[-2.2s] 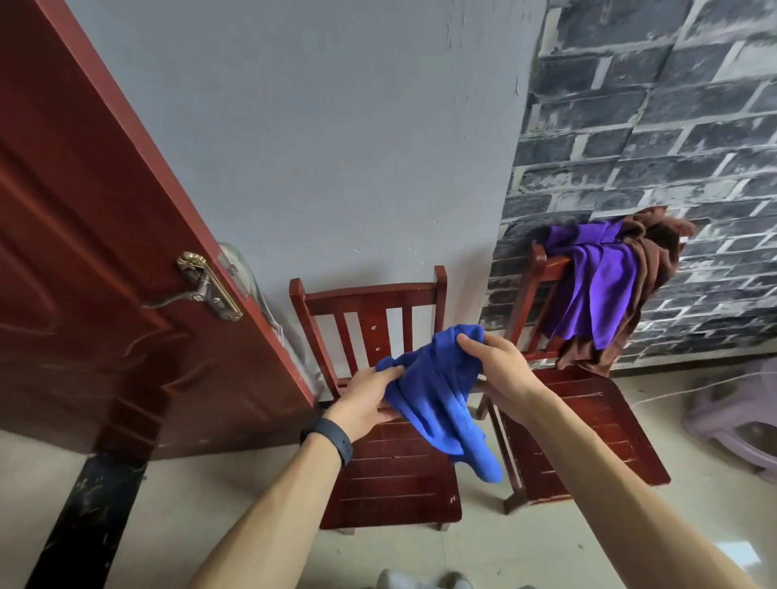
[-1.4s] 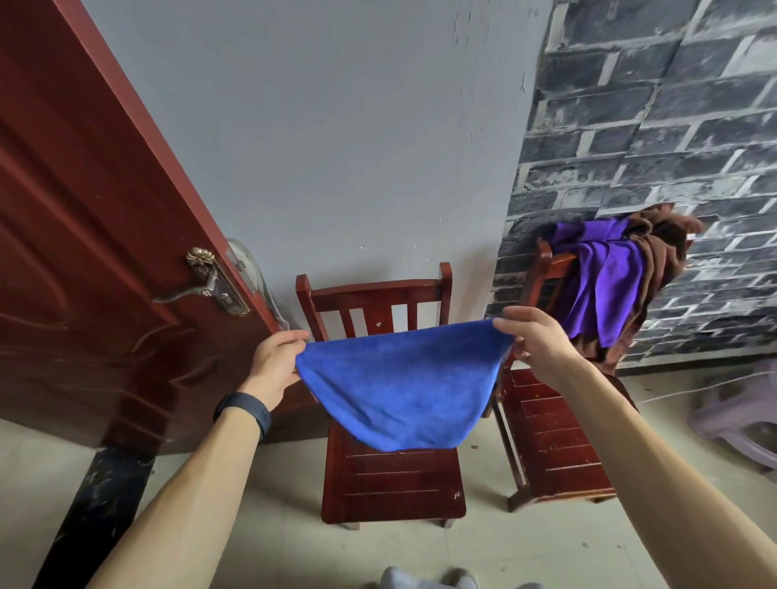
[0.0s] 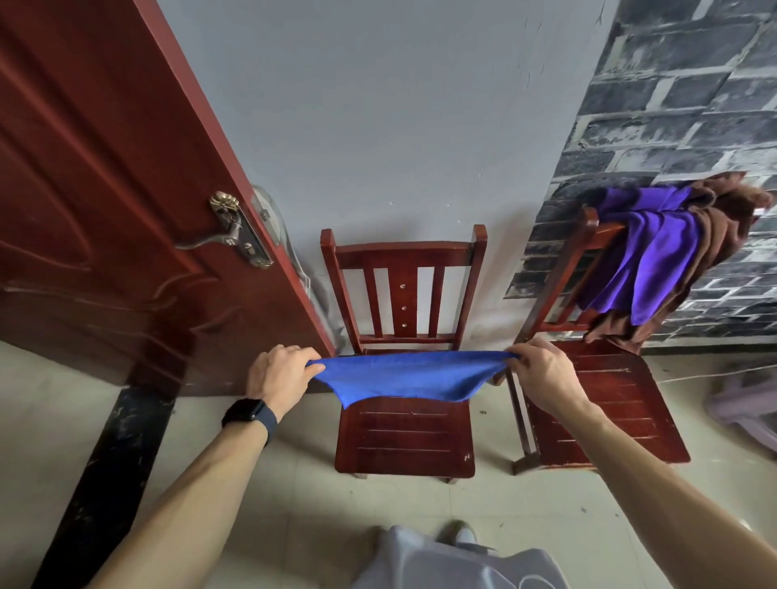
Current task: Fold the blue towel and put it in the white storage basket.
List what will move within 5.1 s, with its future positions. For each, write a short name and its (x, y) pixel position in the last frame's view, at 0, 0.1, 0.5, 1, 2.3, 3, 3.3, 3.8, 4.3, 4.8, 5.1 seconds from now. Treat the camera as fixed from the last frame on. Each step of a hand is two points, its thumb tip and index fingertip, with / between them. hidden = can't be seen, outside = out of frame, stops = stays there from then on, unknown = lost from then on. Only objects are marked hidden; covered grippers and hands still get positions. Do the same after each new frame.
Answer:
blue towel: (409, 375) (410, 385) (413, 448) (406, 406) (407, 396) (407, 392) (407, 391) (408, 391) (404, 392) (405, 422) (404, 411)
left hand: (320, 359)/(316, 357) (325, 385)/(321, 379) (322, 427)/(310, 428) (343, 376)/(339, 380) (357, 455)/(359, 454) (356, 438)/(354, 441) (357, 440)/(356, 450) (354, 439)/(351, 446) (344, 422)/(336, 419) (328, 409)/(334, 397) (318, 398)/(316, 398)
right hand: (511, 362)/(508, 354) (512, 380)/(507, 372) (516, 422)/(510, 416) (476, 374)/(475, 374) (466, 459)/(465, 462) (464, 442)/(465, 438) (462, 439)/(465, 439) (468, 439)/(472, 444) (477, 418)/(481, 412) (499, 403)/(490, 390) (510, 403)/(504, 395)

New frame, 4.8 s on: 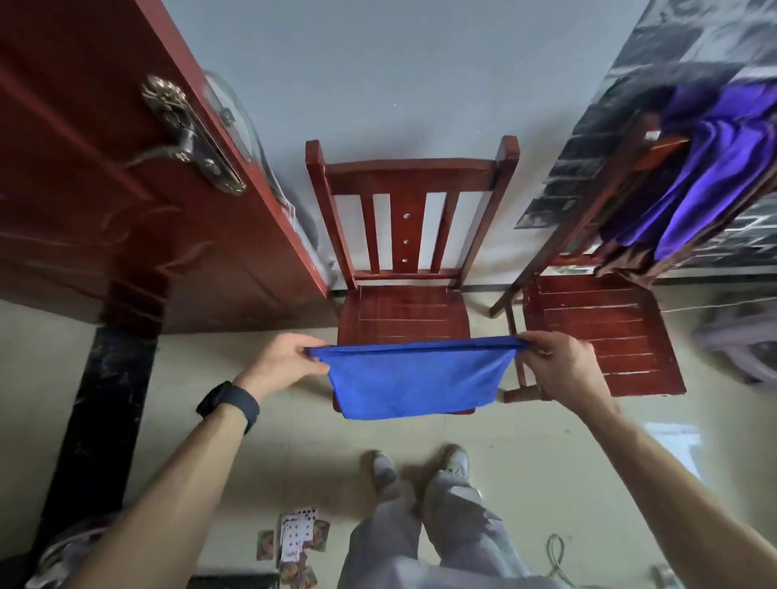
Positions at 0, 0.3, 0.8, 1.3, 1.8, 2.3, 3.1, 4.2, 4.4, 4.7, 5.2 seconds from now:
blue towel: (418, 378) (416, 366) (409, 359) (410, 301) (406, 351) (403, 360) (406, 353) (406, 351) (406, 350) (405, 352) (420, 349)
left hand: (328, 365)/(335, 352) (316, 353)/(313, 353) (311, 342)/(311, 345) (313, 293)/(319, 288) (332, 404)/(339, 398) (347, 394)/(345, 392) (348, 327)/(345, 329) (351, 322)/(343, 322) (386, 352)/(378, 333) (380, 348)/(367, 328) (413, 323)/(429, 302)
right hand: (523, 356)/(513, 341) (536, 355)/(529, 346) (532, 343)/(526, 344) (519, 294)/(514, 288) (498, 394)/(492, 389) (475, 394)/(475, 392) (464, 323)/(465, 326) (462, 322)/(471, 326) (427, 341)/(436, 329) (423, 338)/(433, 320) (431, 388)/(453, 374)

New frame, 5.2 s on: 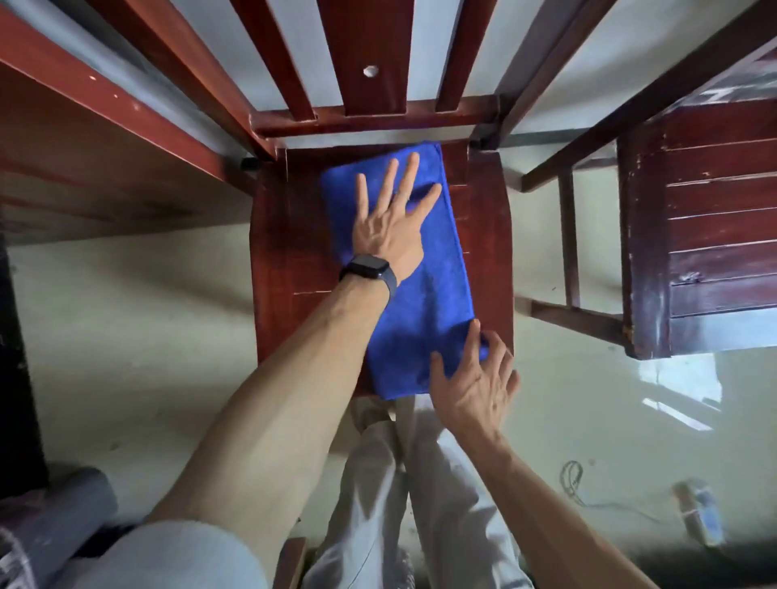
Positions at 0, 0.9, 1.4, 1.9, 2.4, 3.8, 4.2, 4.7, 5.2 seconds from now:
blue towel: (415, 282) (407, 322) (403, 342) (402, 305) (404, 303) (405, 301) (404, 302) outside hidden
left hand: (401, 230)/(433, 183) (354, 419)/(334, 418) (360, 430)/(361, 410) (346, 253)/(341, 263) (353, 238)/(343, 255) (359, 292)/(340, 285) (363, 306)/(351, 294) unknown
right hand: (437, 356)/(477, 325) (469, 420)/(482, 419) (470, 430)/(464, 403) (457, 251)/(457, 268) (464, 244)/(468, 272) (446, 299)/(465, 293) (449, 307)/(457, 291) unknown

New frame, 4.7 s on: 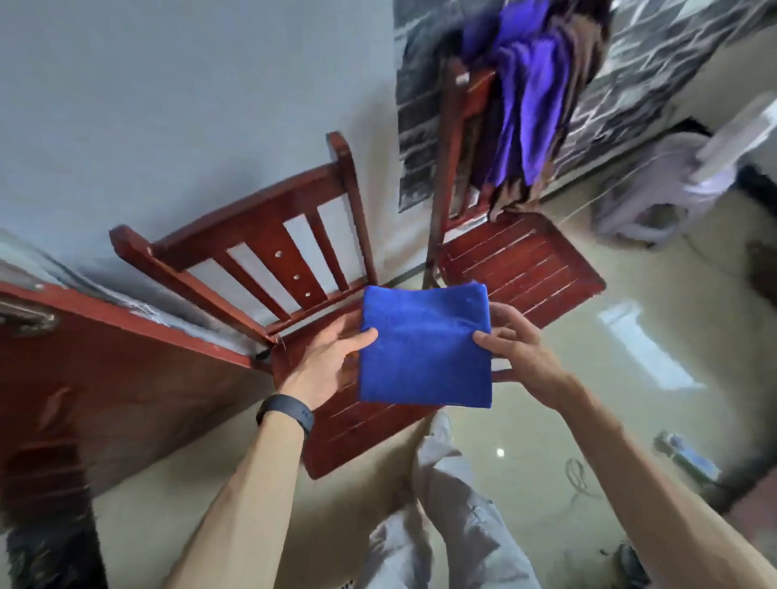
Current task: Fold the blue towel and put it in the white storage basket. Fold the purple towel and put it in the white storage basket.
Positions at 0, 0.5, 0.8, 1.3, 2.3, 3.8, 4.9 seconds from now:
blue towel: (426, 346) outside outside outside outside outside outside
left hand: (379, 336)/(379, 317) (755, 281)/(761, 247) outside outside outside outside outside
right hand: (474, 336)/(473, 311) outside outside outside outside outside outside

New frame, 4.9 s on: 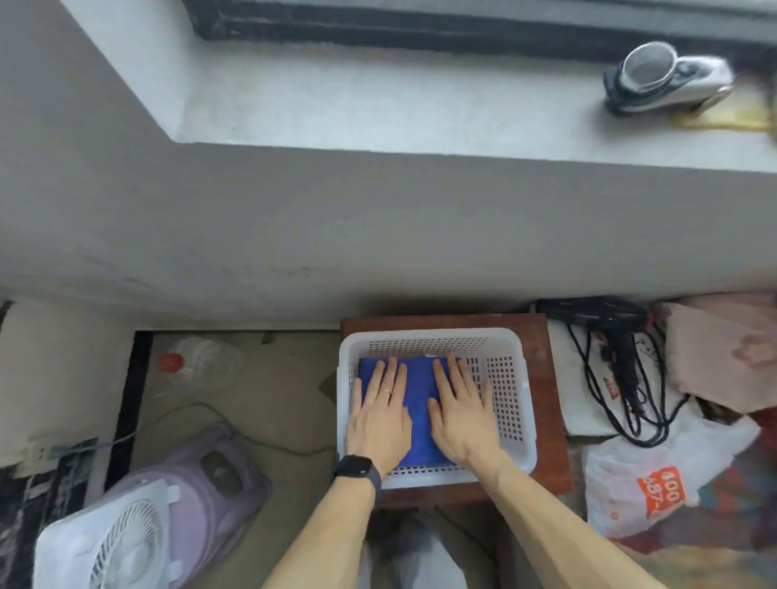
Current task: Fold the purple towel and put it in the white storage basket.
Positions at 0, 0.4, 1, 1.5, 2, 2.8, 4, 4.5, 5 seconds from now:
blue towel: (418, 407) (388, 485) hidden hidden hidden hidden hidden hidden hidden
left hand: (404, 412)/(397, 375) (290, 479)/(261, 421) unknown
right hand: (434, 395)/(440, 360) (378, 460)/(356, 415) unknown

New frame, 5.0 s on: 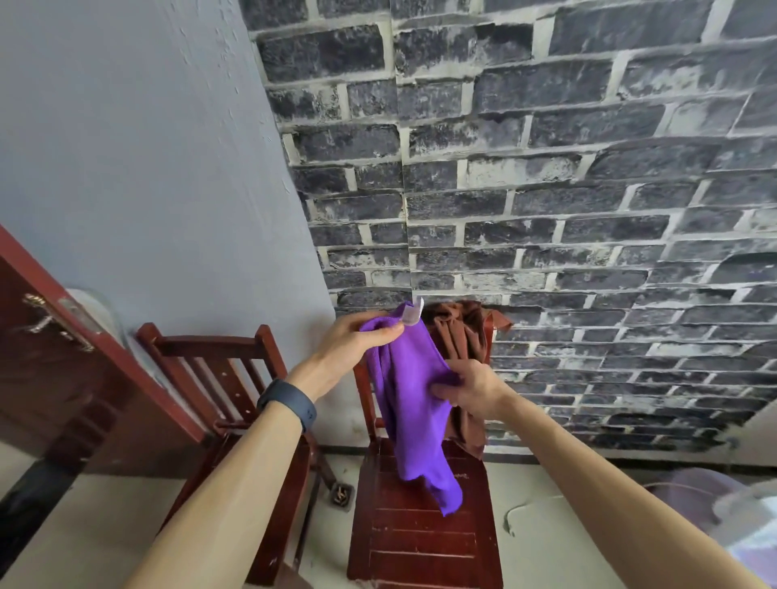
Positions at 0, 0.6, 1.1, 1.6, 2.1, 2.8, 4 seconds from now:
purple towel: (413, 401) (392, 442) (444, 399) (450, 471) (452, 442) (443, 451) (426, 491)
left hand: (403, 327)/(405, 327) (360, 347)/(354, 363) (447, 441)/(426, 387) (458, 381)/(456, 380) (442, 406)/(439, 402) (371, 404)/(375, 397) (341, 491)/(350, 473)
right hand: (436, 391)/(437, 388) (456, 384)/(460, 381) (429, 310)/(439, 322) (459, 409)/(466, 400) (460, 407)/(464, 410) (546, 389)/(549, 388) (529, 462)/(515, 444)

